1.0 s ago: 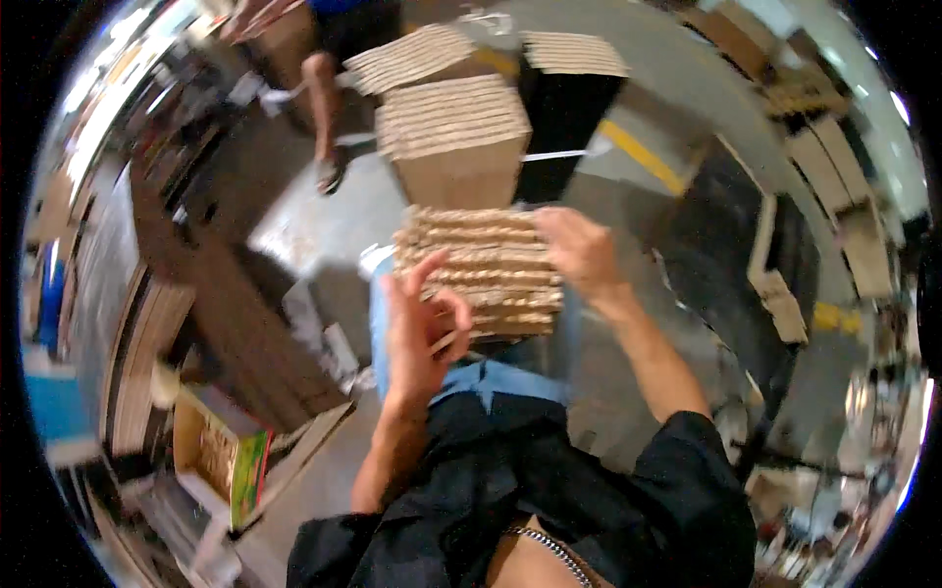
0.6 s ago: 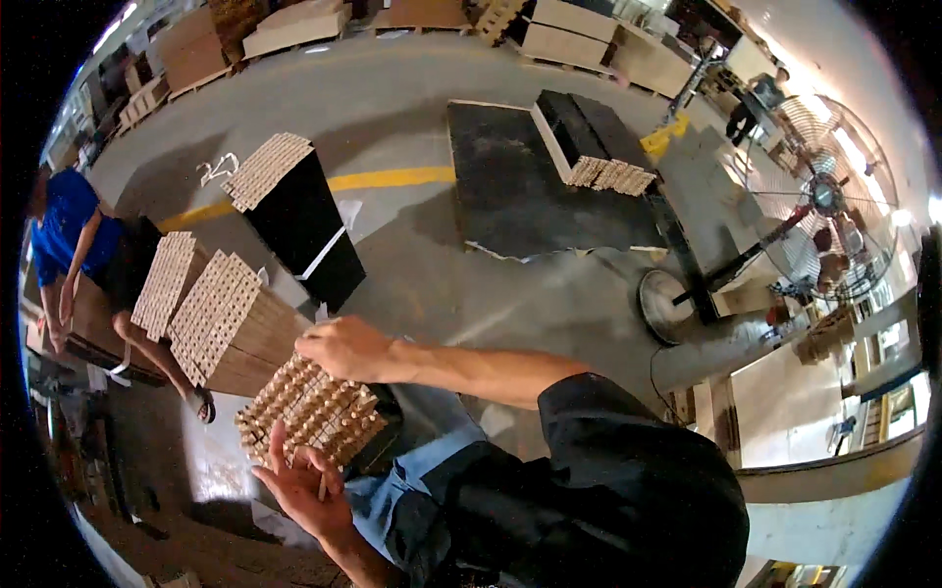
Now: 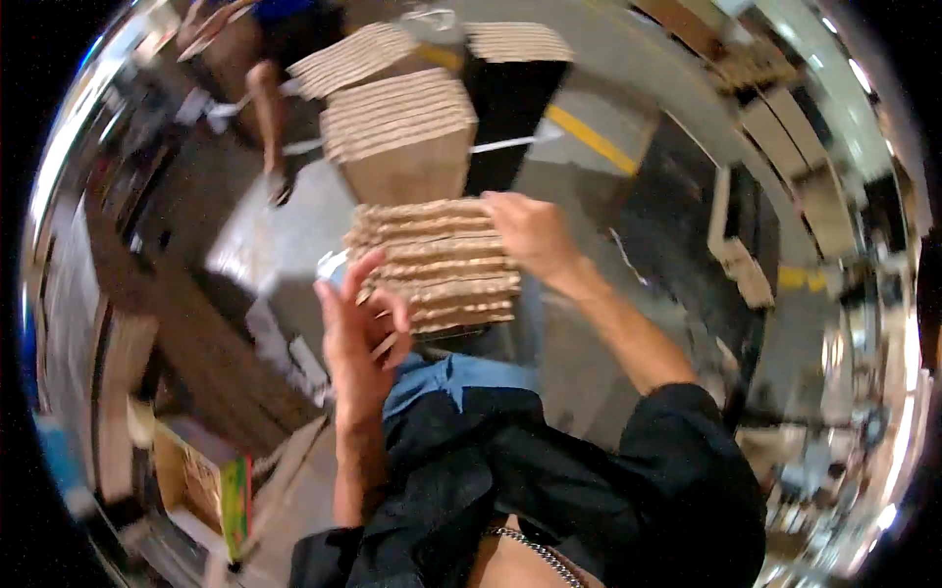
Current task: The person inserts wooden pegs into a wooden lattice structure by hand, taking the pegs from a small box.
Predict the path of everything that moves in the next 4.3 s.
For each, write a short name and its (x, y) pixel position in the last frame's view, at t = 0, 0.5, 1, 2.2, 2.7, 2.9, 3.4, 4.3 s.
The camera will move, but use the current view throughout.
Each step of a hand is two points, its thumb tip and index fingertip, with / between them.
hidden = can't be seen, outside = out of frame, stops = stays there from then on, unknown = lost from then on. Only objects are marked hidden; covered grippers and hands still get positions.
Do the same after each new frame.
small wooden peg: (383, 347) (354, 307) (351, 302) hidden (508, 214) (498, 214) hidden hidden
left hand: (318, 281)/(386, 254) (287, 269)/(342, 236) (287, 263)/(345, 234) (388, 274)/(439, 254) (188, 429)/(194, 415) (199, 474)/(198, 475) (209, 467)/(210, 466) (422, 320)/(435, 299)
right hand: (495, 214)/(488, 199) (504, 190)/(475, 213) (513, 187)/(477, 203) (481, 355)/(460, 338) (511, 200)/(514, 198) (499, 206)/(502, 202) (507, 217)/(513, 213) (453, 350)/(451, 327)

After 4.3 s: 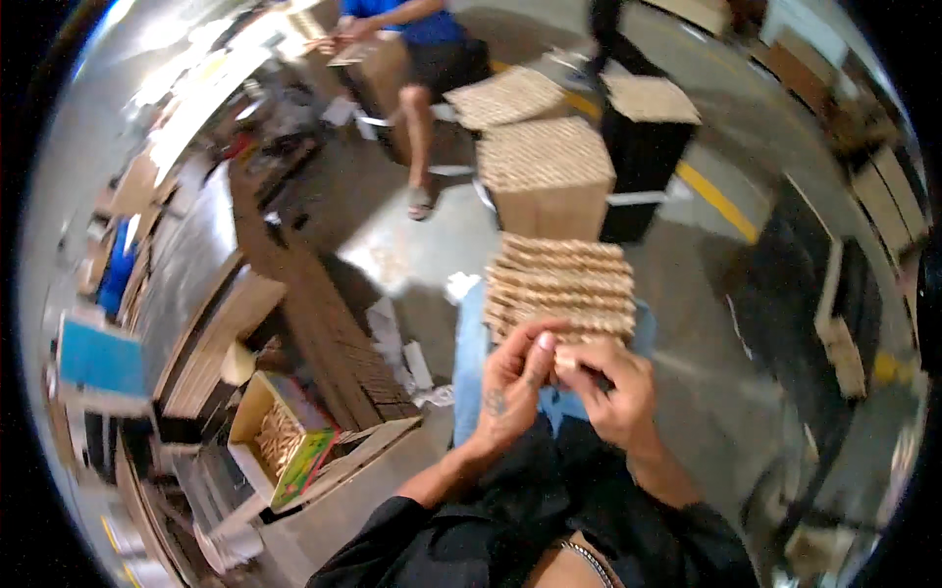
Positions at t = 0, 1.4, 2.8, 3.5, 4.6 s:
bundle of black boards studded with pegs: (561, 291) (561, 291) (577, 308) (588, 319) (599, 322)
left hand: (546, 334)/(560, 321) (466, 242)/(460, 238) (539, 260)/(523, 241) (580, 238)/(548, 204) (576, 287)/(547, 248)
right hand: (565, 365)/(569, 345) (587, 259)/(594, 253) (611, 252)/(622, 231) (607, 251)/(617, 224) (617, 272)/(627, 241)

